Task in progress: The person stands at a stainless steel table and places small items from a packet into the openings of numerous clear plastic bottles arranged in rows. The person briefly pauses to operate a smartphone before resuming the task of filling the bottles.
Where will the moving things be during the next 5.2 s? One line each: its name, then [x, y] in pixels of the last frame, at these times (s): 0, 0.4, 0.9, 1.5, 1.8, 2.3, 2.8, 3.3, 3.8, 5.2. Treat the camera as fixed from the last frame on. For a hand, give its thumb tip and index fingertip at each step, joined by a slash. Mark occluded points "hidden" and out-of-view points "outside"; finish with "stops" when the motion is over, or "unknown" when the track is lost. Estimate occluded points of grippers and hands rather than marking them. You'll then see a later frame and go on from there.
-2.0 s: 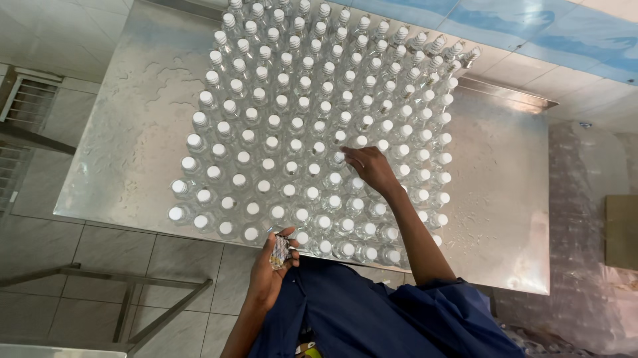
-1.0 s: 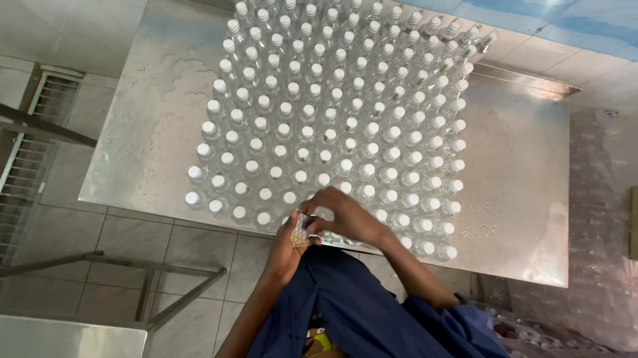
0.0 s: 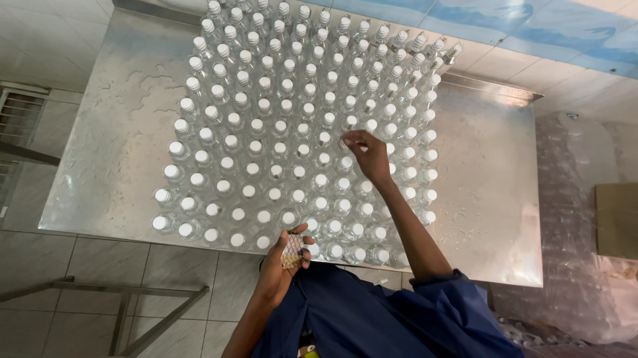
bundle of small shiny patterned plastic seals: [292, 251] [283, 251] [285, 250] [282, 255] [282, 253] [280, 253] [283, 249] [279, 250] [280, 252] [294, 251]
left hand: [284, 231]/[306, 225] [273, 233]/[295, 227] [275, 233]/[299, 227] [272, 236]/[294, 231] [272, 235]/[294, 230] [270, 235]/[292, 231] [275, 231]/[296, 228] [270, 233]/[291, 229] [272, 234]/[293, 231] [290, 234]/[308, 227]
right hand: [346, 141]/[343, 136] [347, 135]/[345, 129] [352, 129]/[352, 124] [347, 133]/[346, 130] [343, 132]/[342, 129] [350, 138]/[346, 128] [346, 148]/[344, 137] [346, 148]/[341, 136] [345, 148]/[336, 132] [374, 130]/[370, 129]

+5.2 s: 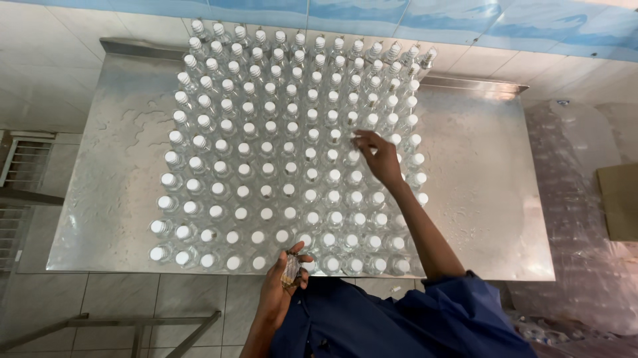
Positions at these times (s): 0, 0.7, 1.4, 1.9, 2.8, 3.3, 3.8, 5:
bundle of small shiny patterned plastic seals: [290, 270] [291, 261] [286, 265] [279, 270] [289, 294] [297, 269] [310, 252] [321, 249]
left hand: [284, 252]/[303, 244] [282, 244]/[301, 238] [276, 248]/[298, 242] [269, 253]/[288, 242] [281, 273]/[298, 279] [289, 253]/[309, 245] [301, 233]/[319, 231] [311, 233]/[327, 231]
right hand: [358, 142]/[354, 142] [361, 134]/[356, 128] [354, 146]/[351, 133] [343, 162]/[337, 161] [290, 278]/[285, 259] [337, 209]/[333, 209] [370, 110]/[367, 105] [377, 124]/[374, 121]

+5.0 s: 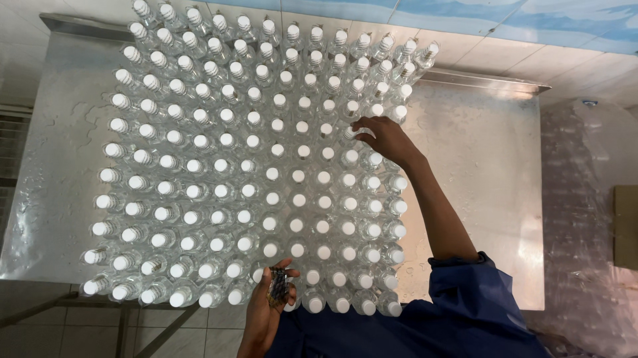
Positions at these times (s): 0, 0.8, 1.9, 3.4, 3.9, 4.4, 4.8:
bundle of small shiny patterned plastic seals: [278, 284] [270, 288] [299, 306] [311, 285] [305, 289] [305, 287] [310, 284]
left hand: [266, 268]/[289, 261] [257, 274]/[276, 252] [289, 290]/[315, 276] [298, 271]/[317, 260] [292, 273]/[312, 263] [293, 270]/[314, 263] [298, 267]/[320, 259]
right hand: [357, 137]/[354, 131] [284, 268]/[275, 246] [324, 276]/[321, 260] [376, 114]/[374, 102] [375, 116]/[369, 103] [401, 119]/[404, 105] [420, 221]/[422, 204]

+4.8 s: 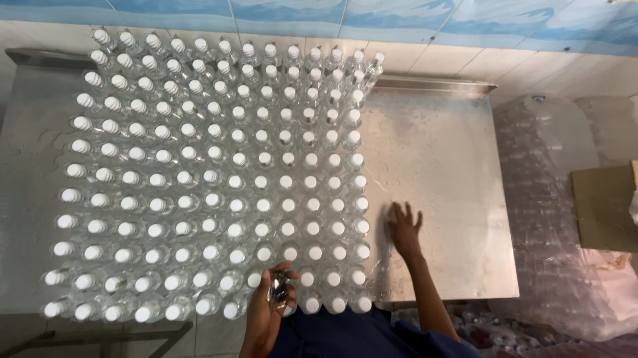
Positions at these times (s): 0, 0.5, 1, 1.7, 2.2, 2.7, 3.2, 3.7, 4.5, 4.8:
bundle of small shiny patterned plastic seals: [278, 288] [278, 286] [269, 293] [266, 297] [278, 279] [276, 281] [283, 276] [278, 277] [277, 321] [300, 331]
left hand: [265, 271]/[289, 263] [264, 270]/[290, 260] [253, 277]/[280, 265] [266, 290]/[283, 273] [277, 267]/[291, 255] [274, 268]/[283, 259] [280, 264]/[287, 255] [277, 265]/[285, 256] [288, 318]/[302, 324] [299, 323]/[311, 328]
right hand: [391, 221]/[392, 204] [423, 194]/[426, 197] [273, 294]/[265, 273] [274, 280]/[276, 262] [321, 207]/[316, 213] [358, 79]/[356, 72] [357, 85]/[351, 78] [362, 97]/[359, 90] [352, 102]/[353, 89] [356, 108]/[359, 84]

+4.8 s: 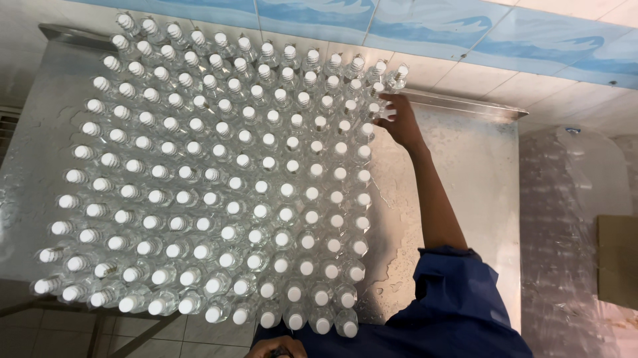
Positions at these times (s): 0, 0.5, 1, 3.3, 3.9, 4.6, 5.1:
bundle of small shiny patterned plastic seals: [280, 353] [254, 348] outside outside outside outside [224, 356]
left hand: [280, 345]/[293, 350] [259, 339]/[276, 339] outside outside/[189, 344] outside outside outside/[250, 353]
right hand: [373, 123]/[380, 99] [415, 229]/[408, 226] outside outside outside outside [243, 357]/[246, 345]

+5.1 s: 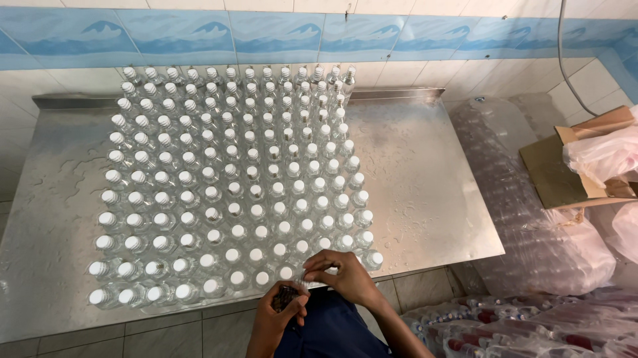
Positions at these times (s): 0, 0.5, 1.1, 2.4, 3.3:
bundle of small shiny patterned plastic seals: [284, 297] [288, 280] [291, 266] stops
left hand: [305, 294]/[304, 290] [302, 269]/[303, 270] [301, 253]/[304, 254] stops
right hand: [306, 275]/[304, 267] [358, 134]/[355, 125] [345, 111]/[340, 104] [346, 109]/[342, 105] [345, 116]/[341, 109]

